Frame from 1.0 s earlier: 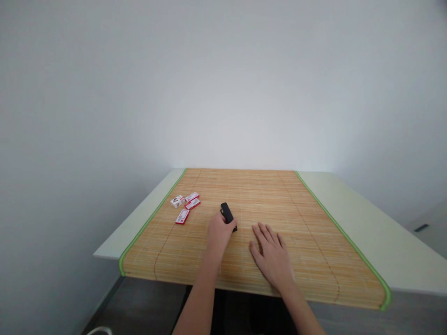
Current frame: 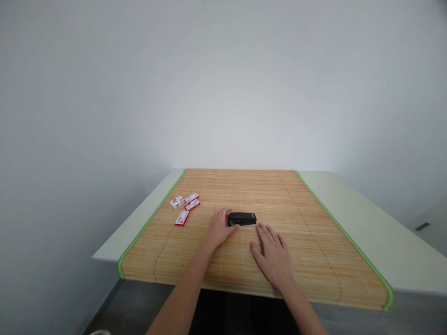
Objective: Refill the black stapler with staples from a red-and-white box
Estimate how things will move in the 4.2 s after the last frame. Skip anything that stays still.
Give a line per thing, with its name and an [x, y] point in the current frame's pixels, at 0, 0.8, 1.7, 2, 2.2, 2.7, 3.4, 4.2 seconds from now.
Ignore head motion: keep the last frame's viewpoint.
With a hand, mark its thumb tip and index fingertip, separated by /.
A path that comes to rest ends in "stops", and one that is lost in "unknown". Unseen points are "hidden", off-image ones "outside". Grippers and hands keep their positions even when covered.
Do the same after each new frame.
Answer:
black stapler: [242, 219] [242, 221] [254, 221] stops
red-and-white staple box: [192, 205] [192, 205] [192, 205] [192, 205] [192, 205] [192, 205] [193, 205] [238, 249]
left hand: [237, 227]/[231, 209] [237, 229]/[236, 219] [237, 229]/[235, 221] [237, 229]/[235, 221] [237, 229]/[235, 221] [238, 228]/[236, 220] [192, 209]/[189, 205] [237, 259]/[237, 245]
right hand: [256, 244]/[257, 226] [236, 222]/[236, 216] [274, 213]/[272, 207] [287, 224]/[285, 218] [288, 227]/[284, 220] [283, 240]/[287, 222] [283, 241]/[284, 225] [284, 242]/[285, 227]

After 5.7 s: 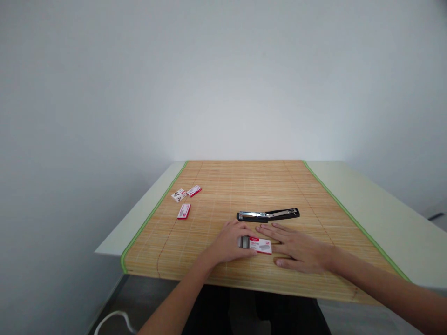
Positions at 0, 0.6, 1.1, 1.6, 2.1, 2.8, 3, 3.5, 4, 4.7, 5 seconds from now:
red-and-white staple box: [257, 245] [256, 242] [255, 244] [264, 253] [264, 249] [263, 246] [263, 245] [263, 241] stops
left hand: [259, 257]/[261, 240] [251, 257]/[247, 232] [248, 253]/[249, 238] [249, 255]/[248, 242] [248, 254]/[247, 240] [248, 252]/[246, 238] stops
right hand: [278, 266]/[264, 256] [290, 253]/[275, 245] [256, 250]/[249, 244] [257, 246]/[246, 247] [254, 246]/[246, 247] [254, 244]/[248, 248] [255, 244]/[250, 247] [252, 209]/[251, 207] [246, 214]/[247, 212] [247, 215]/[246, 213] [250, 215]/[250, 212]

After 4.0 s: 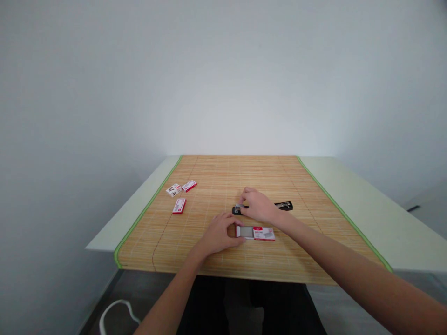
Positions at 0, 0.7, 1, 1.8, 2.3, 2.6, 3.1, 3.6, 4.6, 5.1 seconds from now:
black stapler: [277, 207] [277, 207] [277, 207] [253, 210] [261, 209] stops
left hand: [245, 241]/[243, 228] [244, 241]/[243, 228] [245, 242]/[243, 229] [240, 216]/[237, 208] [233, 216]/[232, 205] [235, 238]/[232, 226] [239, 238]/[239, 233] [246, 240]/[245, 233] [238, 216]/[236, 207] [240, 217]/[238, 209]
right hand: [241, 208]/[243, 206] [242, 209]/[242, 207] [245, 209]/[246, 206] [248, 214]/[245, 210] [260, 219]/[258, 216] [270, 239]/[265, 225] [270, 238]/[264, 229] [262, 239]/[254, 229] [292, 216]/[296, 209] [280, 201]/[277, 191]

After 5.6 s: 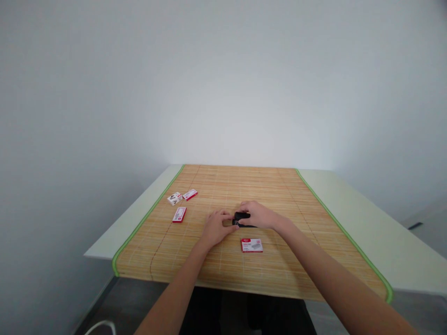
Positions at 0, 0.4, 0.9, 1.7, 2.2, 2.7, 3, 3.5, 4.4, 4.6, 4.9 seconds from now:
black stapler: [244, 219] [247, 219] [268, 228] [268, 233] [267, 234] [267, 234] [267, 234] [263, 233] stops
red-and-white staple box: [251, 245] [251, 245] [251, 245] [253, 247] [244, 232] [251, 234] [244, 237] [236, 238] [252, 241] stops
left hand: [238, 228]/[237, 219] [239, 227]/[237, 219] [240, 227]/[237, 219] [244, 254]/[264, 245] [241, 246]/[243, 237] [247, 248]/[250, 224] [246, 249]/[244, 228] [239, 251]/[235, 234] [256, 256]/[252, 237] stops
right hand: [239, 223]/[237, 219] [251, 225]/[246, 220] [267, 232]/[268, 225] [275, 237]/[270, 236] [272, 239]/[269, 236] [271, 239]/[269, 236] [272, 239]/[269, 233] [268, 239]/[266, 234] stops

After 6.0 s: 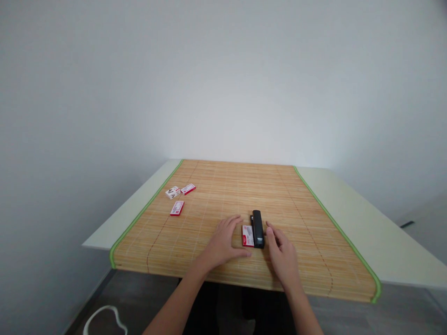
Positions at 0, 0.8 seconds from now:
left hand: [248, 253]/[244, 221] [186, 214]/[178, 205]

